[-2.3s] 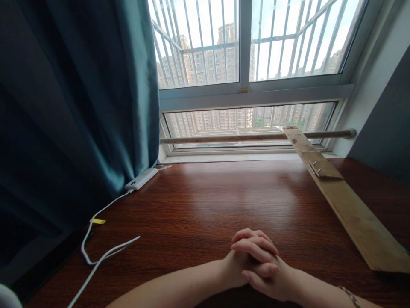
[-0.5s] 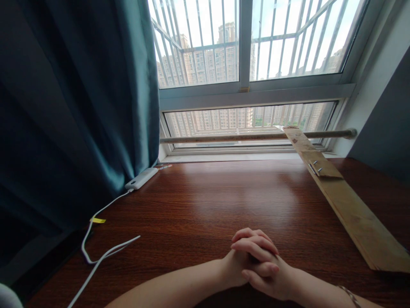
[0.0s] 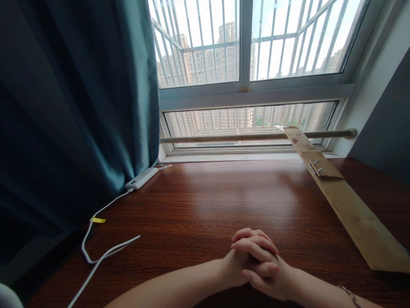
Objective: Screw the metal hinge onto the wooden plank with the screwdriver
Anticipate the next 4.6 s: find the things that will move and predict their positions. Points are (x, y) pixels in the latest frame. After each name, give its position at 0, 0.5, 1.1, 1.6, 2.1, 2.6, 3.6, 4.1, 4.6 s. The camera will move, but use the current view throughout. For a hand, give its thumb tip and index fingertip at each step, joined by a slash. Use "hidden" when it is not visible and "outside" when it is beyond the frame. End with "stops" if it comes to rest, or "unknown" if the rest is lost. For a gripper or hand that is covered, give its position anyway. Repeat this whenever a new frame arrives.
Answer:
left hand: (267, 267)/(267, 254) (268, 268)/(270, 253) (268, 270)/(269, 254) (272, 270)/(270, 253) (271, 271)/(270, 253) (273, 270)/(272, 251) stops

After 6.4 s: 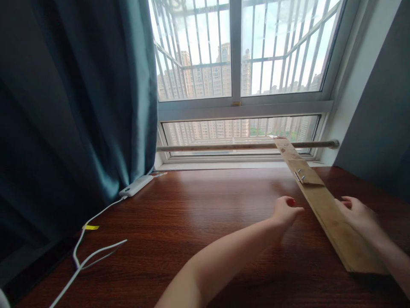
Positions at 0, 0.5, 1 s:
long wooden plank: (317, 197) (318, 196) (302, 195)
small wooden block with metal hinge: (306, 174) (306, 174) (292, 170)
left hand: (307, 213)/(298, 203) (324, 211)/(310, 202) (297, 212)/(291, 200)
right hand: (335, 200)/(339, 200) (332, 202)/(330, 208) unknown

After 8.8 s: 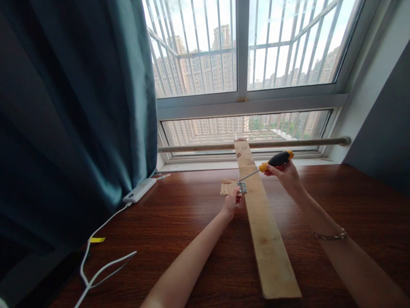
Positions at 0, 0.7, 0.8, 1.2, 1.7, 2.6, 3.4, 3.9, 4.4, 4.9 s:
black and yellow screwdriver: (268, 166) (269, 167) (269, 169) (264, 169) (264, 170) (264, 175) (263, 172) stops
left hand: (240, 188)/(241, 190) (240, 188)/(241, 190) (240, 188)/(241, 190) (240, 188)/(242, 190) (238, 187)/(239, 198) (239, 187)/(243, 200) (240, 186)/(244, 197) (238, 188)/(240, 201) unknown
right hand: (266, 166)/(271, 162) (266, 167)/(267, 165) (266, 166)/(270, 166) (264, 168)/(272, 160) (263, 171)/(270, 164) (259, 174)/(276, 165) (259, 173)/(269, 163) (261, 171)/(271, 160) (262, 174)/(274, 156) (267, 171)/(276, 156)

